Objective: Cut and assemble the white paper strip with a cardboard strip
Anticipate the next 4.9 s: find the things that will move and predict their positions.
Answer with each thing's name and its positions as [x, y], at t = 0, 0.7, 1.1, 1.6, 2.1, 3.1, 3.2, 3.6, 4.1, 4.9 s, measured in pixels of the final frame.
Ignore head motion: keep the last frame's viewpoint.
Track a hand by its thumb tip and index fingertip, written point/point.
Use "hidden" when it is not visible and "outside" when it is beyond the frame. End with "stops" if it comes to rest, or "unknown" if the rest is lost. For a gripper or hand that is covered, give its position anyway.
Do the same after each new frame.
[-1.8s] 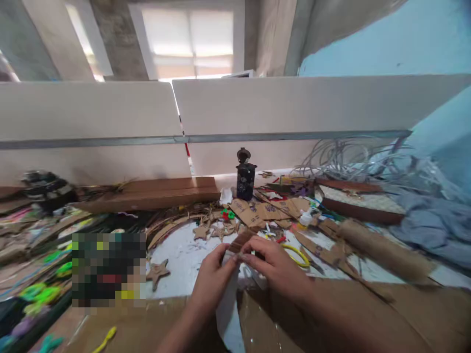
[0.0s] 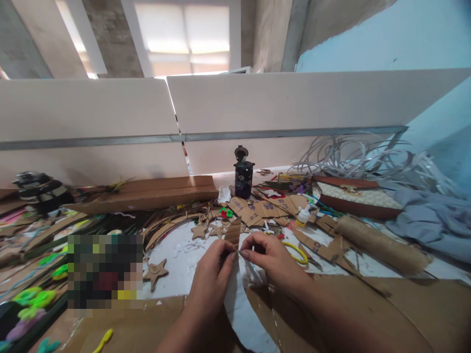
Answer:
white paper crescent with cardboard-covered tip: [236, 294] [238, 298] [235, 291] [237, 293] [238, 295] [240, 294] [241, 293] [233, 287] [224, 280] [223, 285]
left hand: [235, 253]/[237, 257] [242, 260]/[239, 250] [240, 256]/[241, 237] [243, 258]/[242, 252] [247, 257]/[246, 253] [244, 254]/[246, 253] [243, 254]/[245, 254] [235, 250]/[237, 248] [227, 245]/[227, 243] [229, 246]/[229, 245]
right hand: [243, 252]/[243, 253] [243, 255]/[244, 262] [247, 249]/[249, 256] [245, 250]/[247, 258] [246, 249]/[247, 255] [246, 251]/[247, 256] [246, 252]/[247, 257] [249, 248]/[243, 248] [240, 247]/[241, 248] [235, 254]/[232, 249]

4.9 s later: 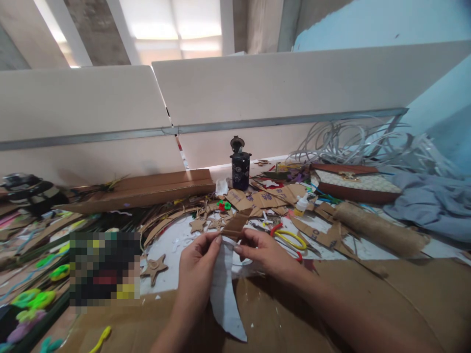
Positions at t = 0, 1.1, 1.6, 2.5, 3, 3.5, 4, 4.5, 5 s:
white paper crescent with cardboard-covered tip: [222, 277] [223, 280] [222, 275] [228, 279] [227, 283] [227, 284] [215, 265] [214, 265] [220, 262]
red-handled scissors: [276, 229] [276, 229] [276, 229] [276, 229] [276, 229] [276, 229] [272, 236] [270, 232] [267, 222]
thin curled cardboard strip: [241, 257] [247, 261] [247, 256] [248, 261] [248, 263] [246, 261] [222, 232] [222, 234] [224, 230]
left hand: [226, 239]/[226, 238] [226, 238]/[225, 237] [224, 237]/[223, 236] [236, 241]/[228, 233] [235, 244]/[229, 245] [233, 243]/[228, 239] [212, 234]/[209, 228] [207, 234]/[206, 227] [210, 231]/[207, 228]
right hand: [233, 247]/[230, 242] [238, 243]/[244, 246] [238, 242]/[238, 234] [234, 244]/[232, 234] [240, 251]/[233, 241] [241, 251]/[238, 241] [287, 233]/[278, 229] [283, 240]/[273, 228] [271, 231]/[261, 220]

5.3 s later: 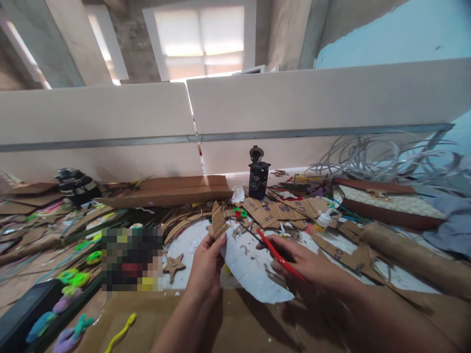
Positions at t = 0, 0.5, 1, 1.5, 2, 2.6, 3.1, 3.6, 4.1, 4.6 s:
white paper crescent with cardboard-covered tip: [240, 267] [247, 261] [252, 267] [255, 268] [254, 267] [253, 265] [250, 265] [244, 258] [242, 258] [245, 262]
red-handled scissors: [266, 244] [256, 245] [256, 246] [255, 245] [255, 244] [254, 244] [262, 243] [277, 246] [277, 253] [277, 253]
left hand: [230, 234]/[224, 234] [232, 234]/[226, 229] [237, 236]/[231, 234] [240, 238]/[233, 235] [239, 238]/[232, 236] [237, 238]/[232, 233] [235, 237]/[230, 231] [233, 237]/[229, 231] [231, 236]/[229, 229] [236, 239]/[235, 231]
right hand: [268, 264]/[256, 238] [258, 263]/[245, 248] [258, 259]/[245, 247] [259, 261]/[246, 249] [258, 265]/[245, 250] [257, 266]/[245, 252] [260, 253]/[252, 246] [268, 230]/[256, 229] [238, 233]/[228, 230] [242, 229]/[242, 225]

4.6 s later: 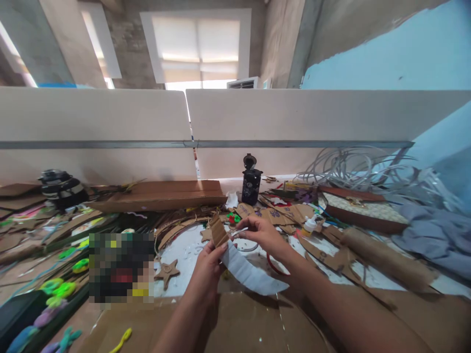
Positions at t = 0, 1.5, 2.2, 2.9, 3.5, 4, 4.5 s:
white paper crescent with cardboard-covered tip: [240, 266] [248, 282] [232, 282] [226, 298] [230, 296] stops
left hand: [232, 244]/[230, 237] [244, 255]/[240, 248] [233, 243]/[228, 238] [241, 257]/[239, 256] [241, 257]/[245, 256] stops
right hand: [237, 235]/[237, 230] [244, 244]/[238, 233] [249, 233]/[249, 235] [242, 252]/[243, 257] stops

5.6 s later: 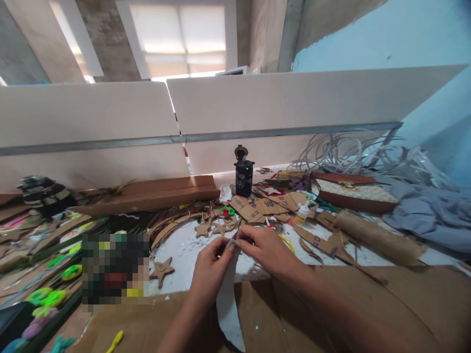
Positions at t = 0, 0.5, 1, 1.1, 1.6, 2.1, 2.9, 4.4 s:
left hand: [235, 244]/[238, 246] [235, 243]/[238, 249] [227, 241]/[232, 248] [226, 241]/[231, 248] [222, 238]/[227, 244] [222, 239]/[227, 244] [223, 238]/[225, 245] [232, 241]/[230, 243]
right hand: [239, 241]/[239, 247] [239, 242]/[239, 249] [236, 246]/[233, 246] [236, 248]/[233, 246] [243, 244]/[237, 244] [238, 242]/[240, 244] [238, 240]/[242, 243] [234, 243]/[232, 237]

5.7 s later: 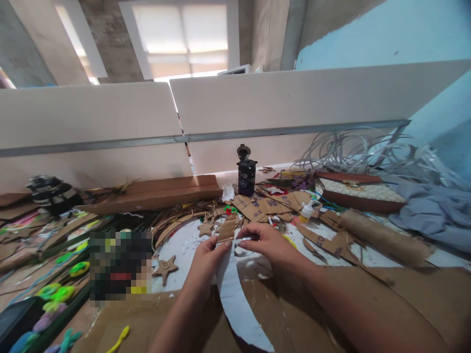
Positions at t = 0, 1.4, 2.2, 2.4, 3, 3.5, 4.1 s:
white paper crescent with cardboard-covered tip: [229, 282] [216, 267] [215, 265] [218, 269] [232, 267] [236, 264] [242, 268]
red-handled scissors: hidden [271, 246] [271, 237] [270, 236] [271, 240] [278, 226] [263, 256]
left hand: [236, 243]/[235, 240] [220, 239]/[217, 237] [218, 237]/[217, 234] [218, 236]/[218, 233] [227, 234]/[226, 232] [225, 236]/[223, 230] [232, 242]/[230, 237]
right hand: [241, 244]/[238, 242] [263, 230]/[257, 226] [278, 230]/[274, 228] [280, 233]/[270, 231] [286, 248]/[273, 240] [274, 234]/[266, 221] [257, 262]/[254, 257]

